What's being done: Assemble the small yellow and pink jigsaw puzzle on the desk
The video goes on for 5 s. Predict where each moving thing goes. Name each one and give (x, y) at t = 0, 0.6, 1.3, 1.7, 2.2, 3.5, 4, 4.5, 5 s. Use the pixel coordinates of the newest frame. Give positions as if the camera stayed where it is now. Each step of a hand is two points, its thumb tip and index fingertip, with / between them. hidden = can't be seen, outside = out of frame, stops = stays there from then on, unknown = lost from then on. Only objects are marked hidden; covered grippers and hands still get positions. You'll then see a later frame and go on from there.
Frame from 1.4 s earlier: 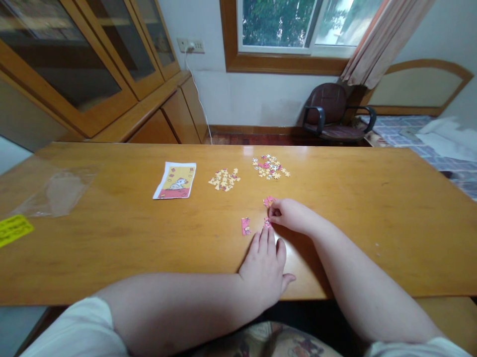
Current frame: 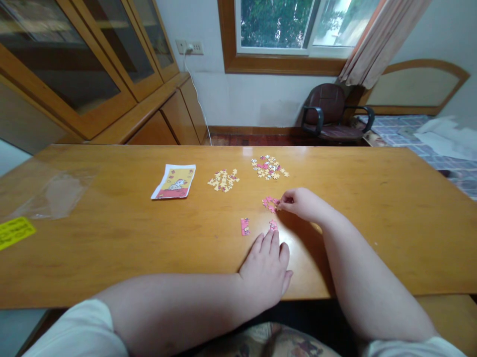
pink jigsaw piece: (265, 202) (265, 202) (263, 202) (271, 209) (270, 218) stops
right hand: (280, 206)/(282, 209) (279, 193)/(272, 193) (264, 207)/(262, 203) (273, 209)/(271, 209) (273, 218)/(271, 218) (274, 218)/(275, 218) (290, 197)/(285, 199) (286, 204)/(283, 203) (277, 203)/(278, 204)

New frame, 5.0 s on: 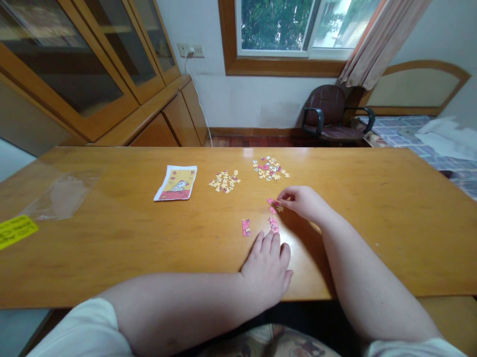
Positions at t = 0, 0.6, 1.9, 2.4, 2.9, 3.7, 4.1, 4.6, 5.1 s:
yellow jigsaw piece: (279, 208) (277, 206) (270, 214) stops
yellow jigsaw piece: hidden hidden hidden hidden (286, 204) (262, 202) (254, 208) (243, 213) (245, 216)
left hand: (292, 272)/(285, 247) (292, 271)/(285, 246) (293, 271)/(285, 246) (292, 271)/(285, 246) (291, 273)/(286, 247) (249, 201)/(249, 200) (253, 207)/(251, 208) (244, 211)/(243, 211) (246, 214)/(245, 214)
right hand: (278, 203)/(278, 205) (277, 205)/(277, 205) (276, 214)/(274, 215) (276, 214)/(274, 214) (289, 197)/(290, 200) (263, 204)/(264, 205) (257, 209)/(259, 211) (248, 251)/(251, 233) (248, 250)/(252, 235)

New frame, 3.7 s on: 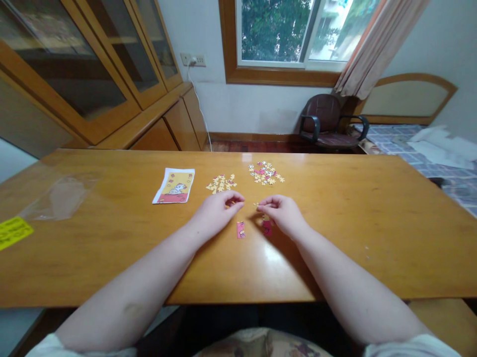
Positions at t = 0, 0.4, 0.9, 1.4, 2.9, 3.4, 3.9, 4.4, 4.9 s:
yellow jigsaw piece: (256, 205) (249, 211) (239, 216) (241, 219) stops
left hand: (244, 204)/(244, 203) (248, 210)/(246, 211) (239, 214)/(239, 214) (241, 217)/(241, 217) (240, 218)/(240, 219) (241, 217)/(241, 218) (241, 214)/(242, 216) (241, 214)/(241, 216) (240, 220)/(239, 222)
right hand: (258, 208)/(259, 208) (252, 212)/(254, 214) (242, 254)/(246, 236) (243, 253)/(247, 238) (236, 249)/(245, 237) (283, 196)/(279, 196) (281, 198)/(275, 199) (282, 202)/(272, 203) (283, 202)/(280, 199)

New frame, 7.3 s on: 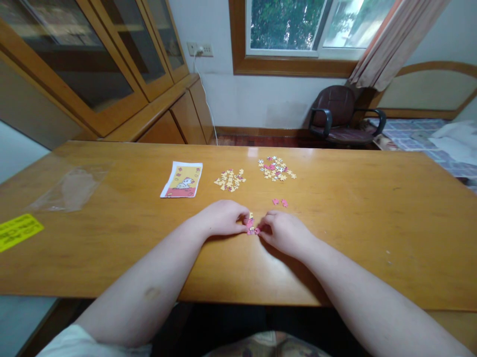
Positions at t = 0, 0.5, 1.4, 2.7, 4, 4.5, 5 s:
pink jigsaw piece: (284, 203) (284, 203) (284, 203) (286, 206) (262, 231) stops
left hand: (249, 228)/(245, 227) (251, 230)/(247, 227) (250, 229)/(246, 226) (248, 228)/(244, 228) (249, 230)/(239, 228) (248, 225)/(246, 218) (259, 235)/(257, 230)
right hand: (261, 231)/(261, 231) (260, 231)/(261, 231) (263, 225)/(260, 227) (291, 209)/(291, 212) (261, 231)/(266, 234) (268, 219)/(270, 223) (274, 202)/(279, 205)

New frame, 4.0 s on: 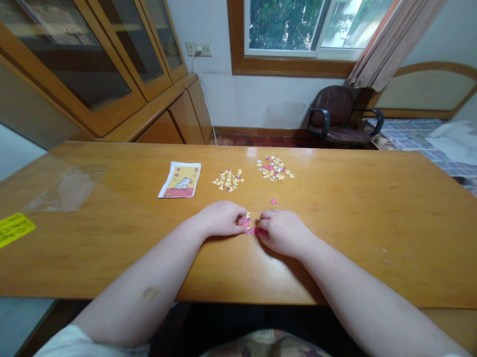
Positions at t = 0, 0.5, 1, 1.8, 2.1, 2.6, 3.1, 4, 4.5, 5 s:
pink jigsaw piece: (274, 201) (274, 201) (272, 204) (272, 206) (273, 205) (273, 200) (273, 199) (270, 231) stops
left hand: (247, 230)/(237, 228) (246, 225)/(244, 218) (257, 235)/(255, 229) (261, 234)/(254, 232) (262, 233)/(257, 231) (263, 234)/(258, 231) (262, 233)/(256, 230) (260, 235)/(259, 237) (261, 235)/(260, 237) (260, 240)/(271, 237)
right hand: (259, 231)/(264, 234) (266, 219)/(268, 223) (272, 202)/(277, 205) (273, 209)/(274, 208) (274, 204)/(275, 206) (275, 200)/(276, 202) (276, 200)/(278, 202) (276, 232)/(275, 232) stops

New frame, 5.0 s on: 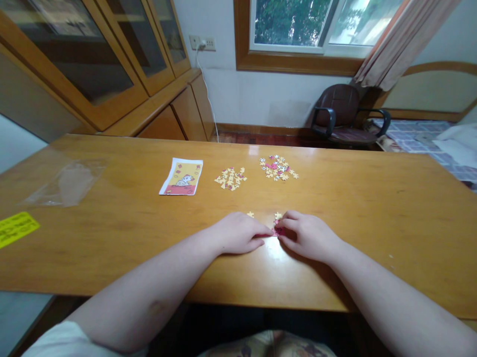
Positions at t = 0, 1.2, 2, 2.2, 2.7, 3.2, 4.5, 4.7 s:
left hand: (263, 242)/(274, 238) (257, 229)/(258, 227) (252, 232)/(248, 214) (249, 235)/(246, 217) (235, 187)/(234, 181) (215, 170)/(219, 165) (228, 195)/(230, 196) (233, 197)/(237, 198)
right hand: (281, 235)/(276, 231) (282, 237)/(275, 236) (280, 233)/(280, 218) (278, 237)/(277, 221) (288, 201)/(287, 201) (265, 175)/(271, 185) (259, 180)/(264, 189) (259, 180)/(263, 189)

